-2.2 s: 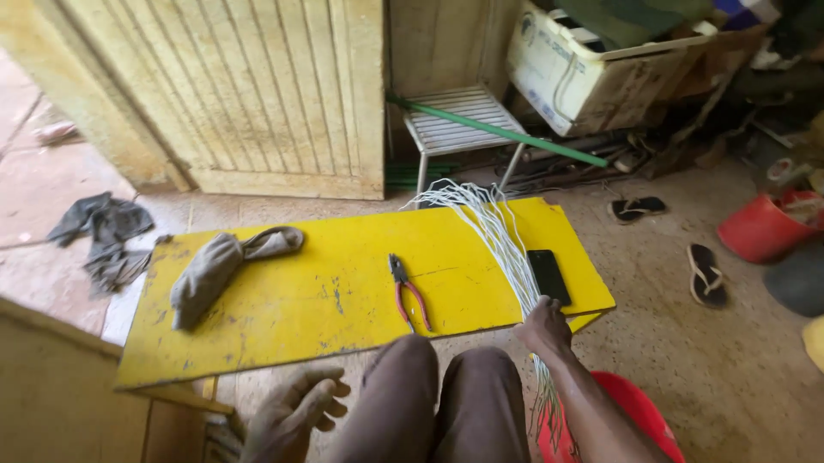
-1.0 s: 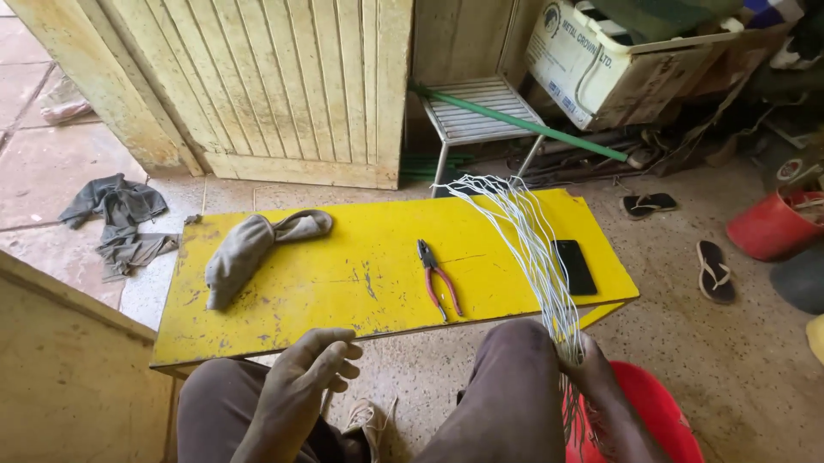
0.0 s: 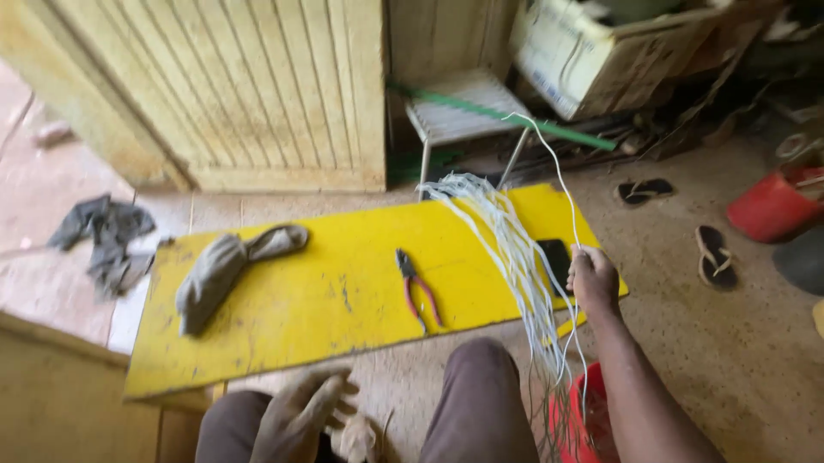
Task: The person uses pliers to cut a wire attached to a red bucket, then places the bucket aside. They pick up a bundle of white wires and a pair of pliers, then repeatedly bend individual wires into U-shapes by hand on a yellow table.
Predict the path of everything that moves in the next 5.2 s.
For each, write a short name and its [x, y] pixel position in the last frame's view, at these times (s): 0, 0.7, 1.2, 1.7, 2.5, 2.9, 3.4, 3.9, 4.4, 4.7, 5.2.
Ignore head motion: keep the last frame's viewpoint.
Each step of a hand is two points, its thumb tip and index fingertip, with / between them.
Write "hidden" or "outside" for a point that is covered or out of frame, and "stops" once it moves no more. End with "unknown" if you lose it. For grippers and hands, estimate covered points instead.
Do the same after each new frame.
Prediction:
single white wire: [577, 244] [674, 122] [498, 322] [470, 349] [366, 335] [357, 284] [354, 267] [352, 252] [336, 264] [353, 251] [367, 275]
left hand: [333, 378]/[349, 370] [300, 432]/[319, 418] [263, 363]/[236, 329] [300, 374]/[317, 372] [225, 350]/[238, 336] [269, 292]/[278, 285] [294, 275]/[309, 271] [305, 257]/[312, 260] [295, 256]/[307, 253] [303, 247]/[322, 243] [341, 317]/[351, 267]
right hand: [578, 248]/[570, 248] [669, 137]/[651, 126] [597, 372]/[575, 366] [574, 382]/[571, 376] [390, 339]/[400, 364] [392, 304]/[391, 303] [374, 262]/[375, 266] [374, 249]/[372, 251] [359, 270]/[351, 265] [379, 259]/[371, 255] [386, 264]/[380, 267]

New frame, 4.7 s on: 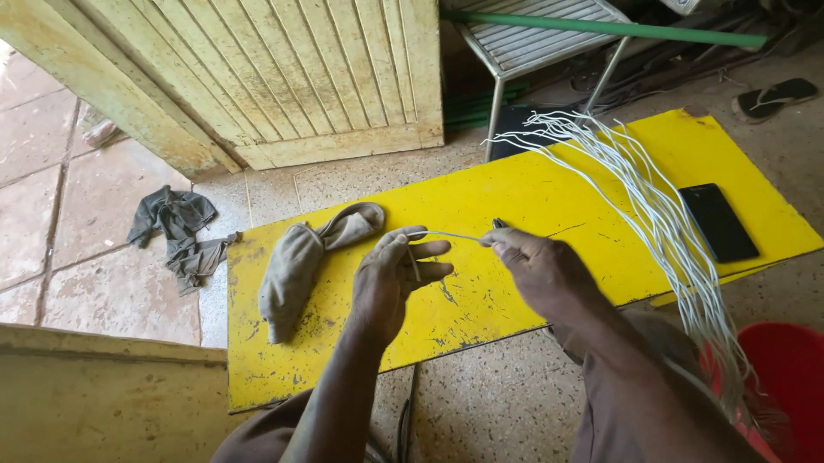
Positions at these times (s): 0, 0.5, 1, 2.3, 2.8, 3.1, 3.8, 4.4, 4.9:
single white wire: [461, 237] [481, 265] [469, 270] [421, 267] [409, 277] [389, 304] [432, 287] [431, 267] [410, 280]
left hand: [398, 237]/[417, 229] [454, 319]/[457, 254] [459, 294]/[442, 276] [375, 241]/[396, 235] [331, 236]/[393, 256] [289, 243]/[344, 278] [422, 286]/[426, 270] [390, 260]/[409, 272] [373, 238]/[422, 263]
right hand: [503, 246]/[485, 239] [510, 250]/[496, 253] [495, 255]/[485, 258] [446, 278]/[448, 323] [427, 286]/[445, 328] [403, 312]/[429, 353] [444, 290]/[472, 313] [462, 267]/[481, 292] [445, 275]/[451, 288]

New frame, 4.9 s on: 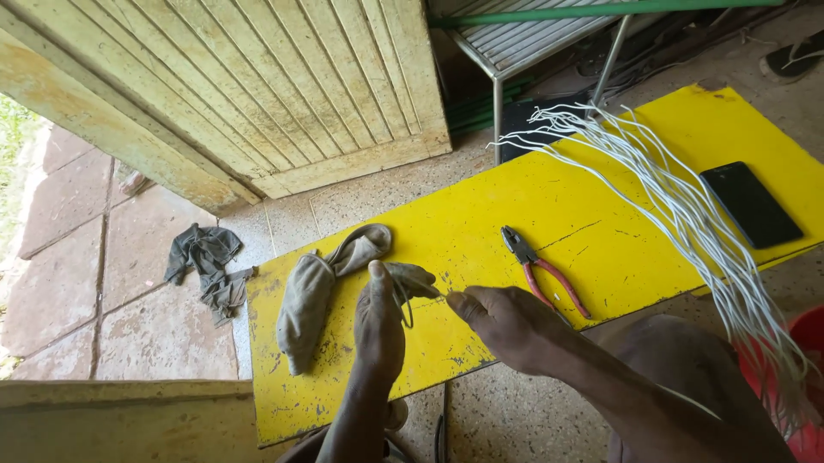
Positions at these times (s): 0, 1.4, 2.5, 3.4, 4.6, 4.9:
single white wire: [415, 302] [452, 306] [388, 293] [424, 306] [369, 316] [366, 332]
left hand: [372, 265]/[424, 284] [441, 325]/[436, 335] [337, 270]/[396, 272] [425, 309]/[418, 280] [324, 281]/[387, 297] [301, 290]/[376, 314]
right hand: [449, 294]/[461, 304] [473, 303]/[487, 302] [450, 296]/[468, 307] [458, 299]/[484, 313] [415, 304]/[425, 308] [403, 323]/[412, 335]

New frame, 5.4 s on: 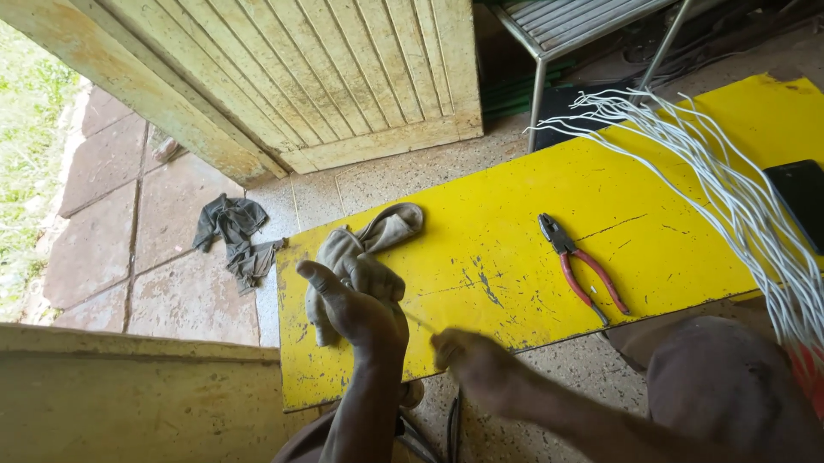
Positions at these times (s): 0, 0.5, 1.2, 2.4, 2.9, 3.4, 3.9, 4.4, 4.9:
single white wire: [404, 311] [416, 297] [431, 256] [395, 285] [452, 295] [438, 264] [435, 298] [395, 294] [378, 299]
left hand: [304, 271]/[365, 294] [404, 261]/[410, 272] [430, 266]/[427, 261] [325, 248]/[379, 263] [448, 299]/[439, 303] [418, 260]/[443, 267] [397, 242]/[452, 282] [302, 246]/[370, 274] [289, 252]/[343, 276]
right hand: [435, 337]/[436, 369] [470, 285]/[490, 312] [494, 249]/[508, 275] [446, 305]/[444, 320] [481, 285]/[504, 294] [472, 272]/[484, 292] [464, 282]/[500, 308] [456, 311]/[457, 325] [423, 331]/[425, 375]

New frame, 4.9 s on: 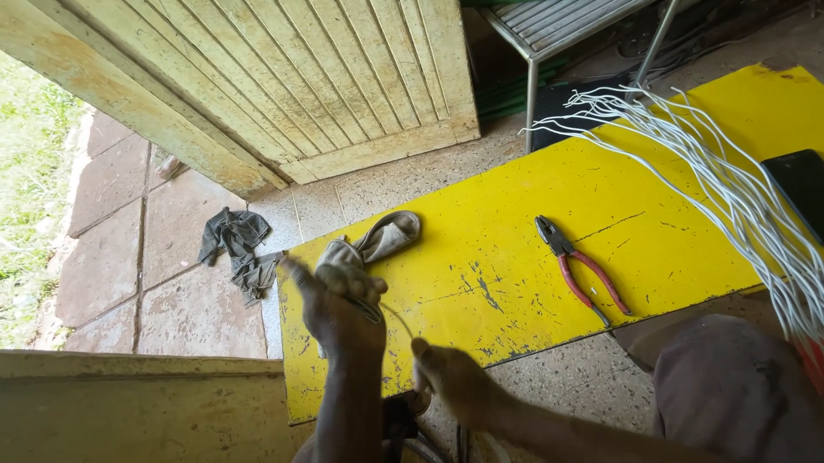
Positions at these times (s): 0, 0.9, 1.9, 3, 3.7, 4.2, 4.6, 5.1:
single white wire: [373, 309] [407, 276] [395, 293] [335, 298] [395, 337] [479, 313] [475, 306] [474, 294]
left hand: [282, 266]/[336, 288] [403, 284]/[406, 276] [356, 249]/[420, 267] [270, 276]/[332, 290] [346, 263]/[381, 285] [458, 288]/[490, 341] [505, 313]/[490, 315] [488, 303]/[472, 323]
right hand: [420, 338]/[425, 383] [486, 261]/[514, 281] [452, 283]/[462, 327] [418, 385]/[407, 324] [420, 424]/[408, 391] [481, 272]/[479, 298] [476, 261]/[482, 285] [476, 252]/[511, 248]

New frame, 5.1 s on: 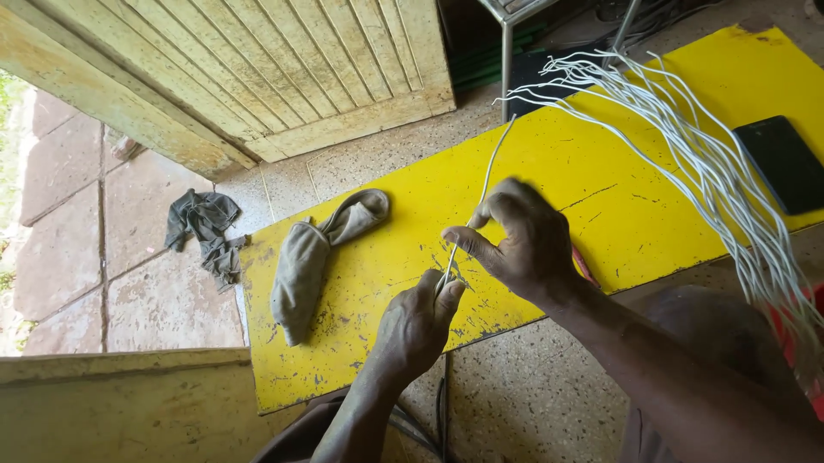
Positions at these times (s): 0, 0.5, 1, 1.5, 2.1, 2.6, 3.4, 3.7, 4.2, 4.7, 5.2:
single white wire: [445, 278] [435, 266] [377, 265] [386, 288] [345, 292] [345, 287] [380, 302] [405, 291] [448, 287] [454, 279] [425, 300]
left hand: [460, 286]/[445, 306] [444, 278]/[446, 298] [375, 265]/[406, 279] [337, 263]/[418, 251] [274, 264]/[344, 286] [297, 246]/[337, 268] [342, 248]/[370, 285] [383, 258]/[412, 295] [464, 287]/[473, 294] [470, 287]/[464, 298] [422, 275]/[435, 320]
right hand: [445, 234]/[483, 229] [476, 228]/[505, 227] [432, 280]/[435, 336] [435, 260]/[443, 321] [396, 347]/[403, 356] [397, 386]/[377, 372] [387, 402]/[378, 376] [415, 334]/[414, 340] [450, 255]/[455, 282] [453, 249]/[452, 273] [439, 270]/[454, 250]

